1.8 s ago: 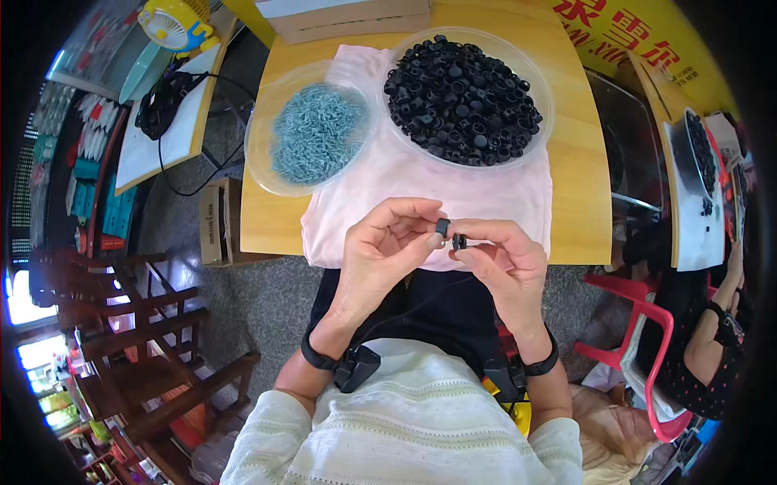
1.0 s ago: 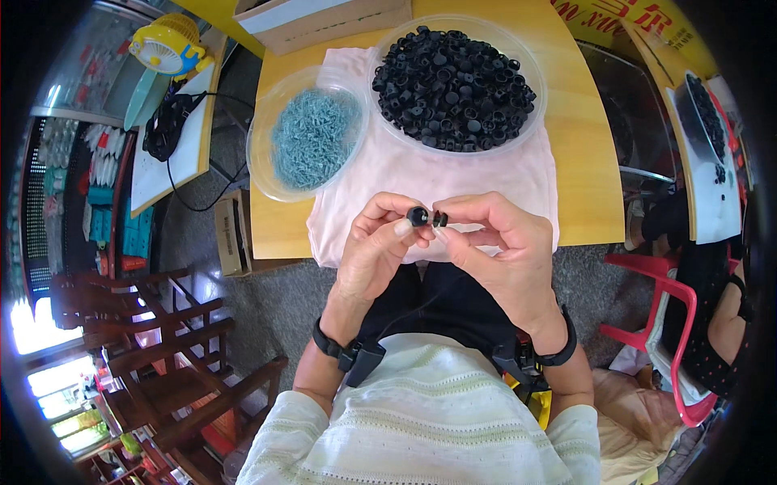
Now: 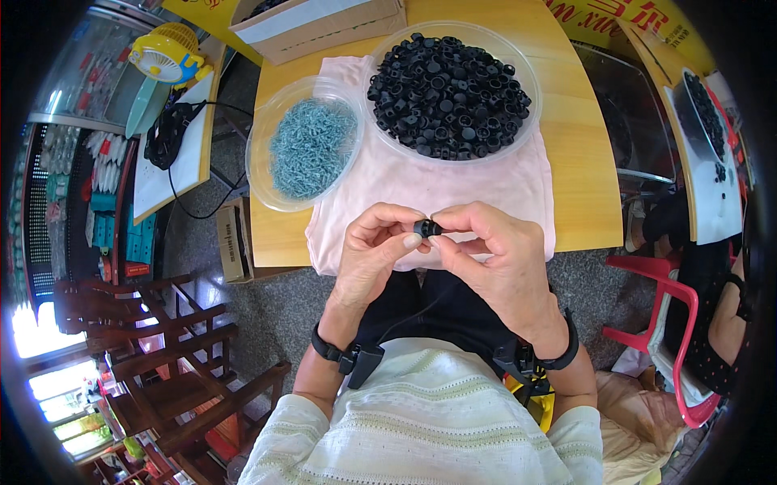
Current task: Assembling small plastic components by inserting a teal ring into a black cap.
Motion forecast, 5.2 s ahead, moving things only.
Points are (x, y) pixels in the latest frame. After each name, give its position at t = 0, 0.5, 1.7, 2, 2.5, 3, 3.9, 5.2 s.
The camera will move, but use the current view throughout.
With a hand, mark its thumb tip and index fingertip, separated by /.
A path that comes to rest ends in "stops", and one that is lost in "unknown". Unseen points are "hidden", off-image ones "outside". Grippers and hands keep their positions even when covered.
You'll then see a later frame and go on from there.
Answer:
black plastic cap: (422, 228) (422, 226) (431, 221) (435, 222) (437, 219) (441, 222) (443, 220) (467, 184)
small black plastic insert: (436, 228) (436, 226) (439, 222) (441, 224) (444, 220) (447, 223) (449, 221) (473, 187)
left hand: (412, 237)/(414, 215) (412, 234)/(414, 212) (425, 233)/(424, 212) (428, 236)/(429, 213) (431, 230)/(432, 216) (432, 233)/(432, 217) (434, 230)/(435, 216) (454, 197)/(457, 179)
right hand: (441, 240)/(443, 225) (439, 237)/(444, 224) (454, 237)/(449, 209) (456, 235)/(451, 210) (449, 235)/(450, 205) (454, 235)/(453, 208) (456, 237)/(455, 210) (478, 199)/(484, 171)

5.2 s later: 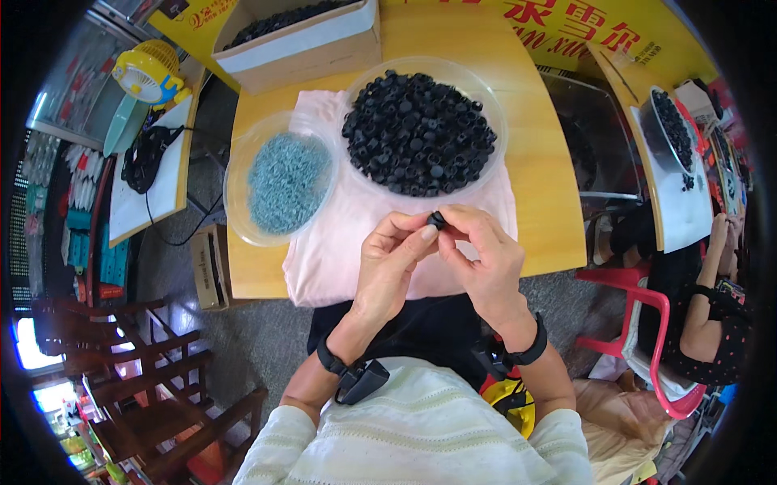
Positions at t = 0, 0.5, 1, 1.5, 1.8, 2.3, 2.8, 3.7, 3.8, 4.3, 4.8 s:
handful of black caps: hidden hidden hidden hidden hidden hidden hidden (426, 145) (426, 144) (394, 230) (397, 216)
left hand: (423, 232)/(426, 214) (435, 155)/(435, 144) (448, 148)/(449, 134) (470, 149)/(472, 138) (428, 146)/(427, 140) (387, 236)/(385, 226) (381, 182)/(381, 123) (421, 122)/(416, 118) (419, 121)/(414, 119) (393, 209)/(387, 200) (391, 222)/(386, 202)
right hand: (445, 233)/(451, 208) (590, 138)/(596, 132) (504, 173)/(505, 164) (499, 173)/(498, 162) (492, 176)/(493, 166) (444, 190)/(447, 176) (443, 189)/(451, 148) (414, 162)/(422, 133) (413, 164)/(420, 136) (392, 241)/(395, 214) (425, 236)/(420, 210)

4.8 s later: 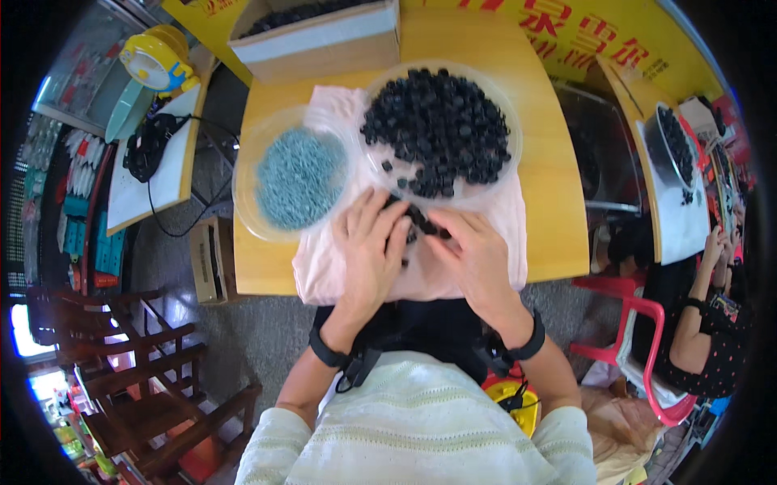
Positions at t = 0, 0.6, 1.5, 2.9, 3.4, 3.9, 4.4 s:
handful of black caps: (415, 221) (412, 221) (391, 221) stops
small black plastic insert: hidden hidden (414, 257) (417, 264) (411, 254) (392, 248) (414, 235)
left hand: (404, 225)/(400, 206) (408, 226)/(403, 197) (399, 273)/(396, 256) (402, 265)/(411, 262) (393, 268)/(397, 245) (377, 253)/(380, 236) (369, 222)/(370, 215)
right hand: (437, 241)/(435, 215) (477, 191)/(479, 184) (448, 241)/(454, 225) (423, 274)/(425, 256) (416, 267)/(420, 253) (403, 259)/(407, 245) (417, 249)/(419, 229)

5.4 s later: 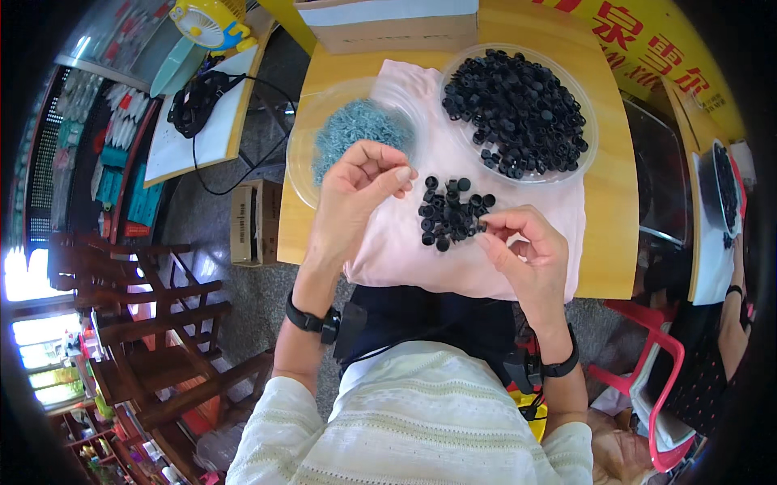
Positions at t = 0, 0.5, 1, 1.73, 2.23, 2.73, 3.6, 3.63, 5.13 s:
small black plastic insert: (481, 226) (495, 236) (493, 240) (494, 240) (491, 245) (488, 251) (485, 250) (485, 249) (492, 247)
left hand: (405, 173)/(405, 168) (468, 249)/(475, 235) (464, 251)/(481, 240) (466, 253)/(481, 244) (468, 257)/(481, 247) (467, 263)/(479, 252) (468, 257)/(473, 242) (469, 258)/(474, 243) (474, 248)/(479, 239)
right hand: (481, 242)/(487, 224) (503, 246)/(495, 228) (498, 250)/(494, 230) (502, 247)/(492, 233) (494, 257)/(492, 238) (491, 263)/(488, 244) (490, 261)/(486, 244) (489, 261)/(486, 245) (495, 261)/(497, 242)

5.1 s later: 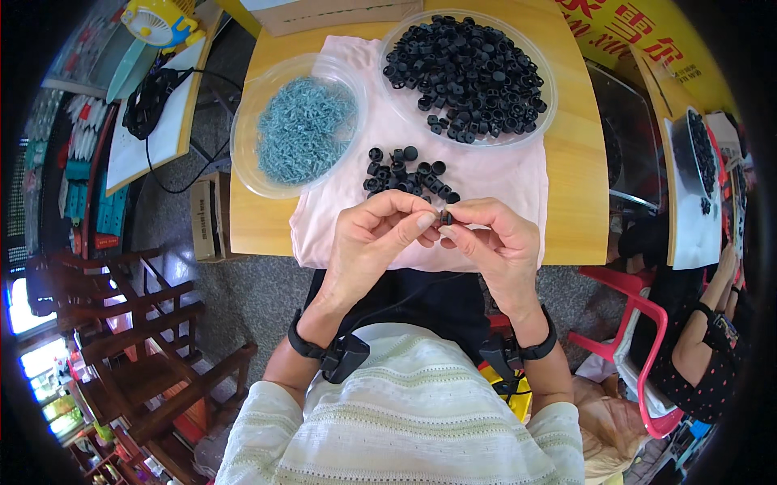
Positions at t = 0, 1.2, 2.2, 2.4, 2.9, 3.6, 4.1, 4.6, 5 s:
small black plastic insert: (446, 218) (467, 192) (462, 245) (463, 241) (449, 241) (423, 251) (413, 246) (421, 249) (419, 250)
small teal ring: (437, 218) hidden (450, 246) (451, 240) (436, 239) hidden hidden hidden hidden
black plastic cap: hidden hidden (434, 233) (436, 230) (422, 225) (395, 240) (398, 241) (408, 246) (409, 246)
left hand: (426, 220)/(431, 210) (392, 174)/(389, 164) (427, 252)/(428, 217) (428, 254)/(431, 215) (415, 240)/(414, 212) (382, 246)/(389, 228) (386, 248)/(389, 225) (400, 256)/(399, 232) (402, 257)/(401, 232)
right hand: (450, 233)/(451, 212) (470, 204)/(471, 191) (461, 264)/(464, 232) (466, 259)/(465, 231) (451, 257)/(451, 228) (428, 267)/(428, 248) (416, 259)/(425, 245) (425, 263)/(431, 249) (433, 264)/(434, 242)

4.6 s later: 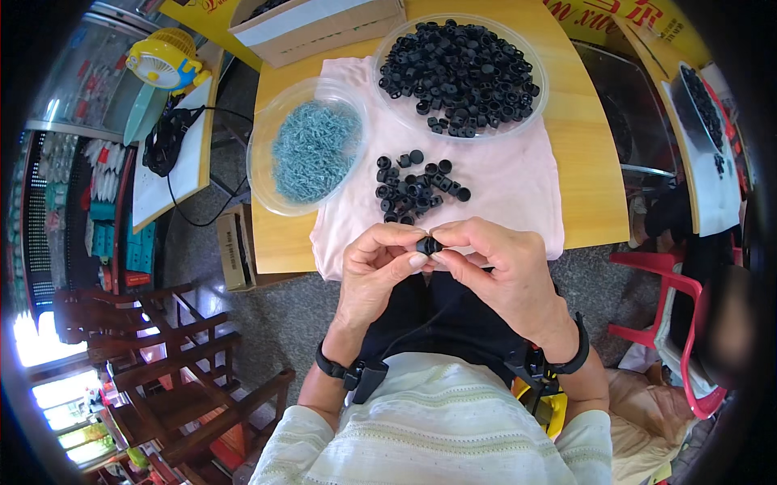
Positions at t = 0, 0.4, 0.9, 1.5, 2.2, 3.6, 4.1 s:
small black plastic insert: (437, 246) (434, 246) (439, 241) (435, 246) (443, 241) (451, 232) (452, 231)
black plastic cap: (425, 246) (426, 246) (421, 243) (425, 246) (436, 241) (445, 231) (446, 231)
left hand: (418, 257)/(414, 234) (420, 257)/(417, 233) (412, 252)/(413, 232) (419, 257)/(416, 233) (428, 255)/(429, 236) (437, 243)/(436, 233) (438, 244)/(434, 230)
right hand: (443, 260)/(446, 245) (450, 260)/(447, 236) (450, 253)/(456, 236) (446, 259)/(448, 241) (458, 250)/(454, 230) (461, 248)/(461, 221) (460, 249)/(461, 221)

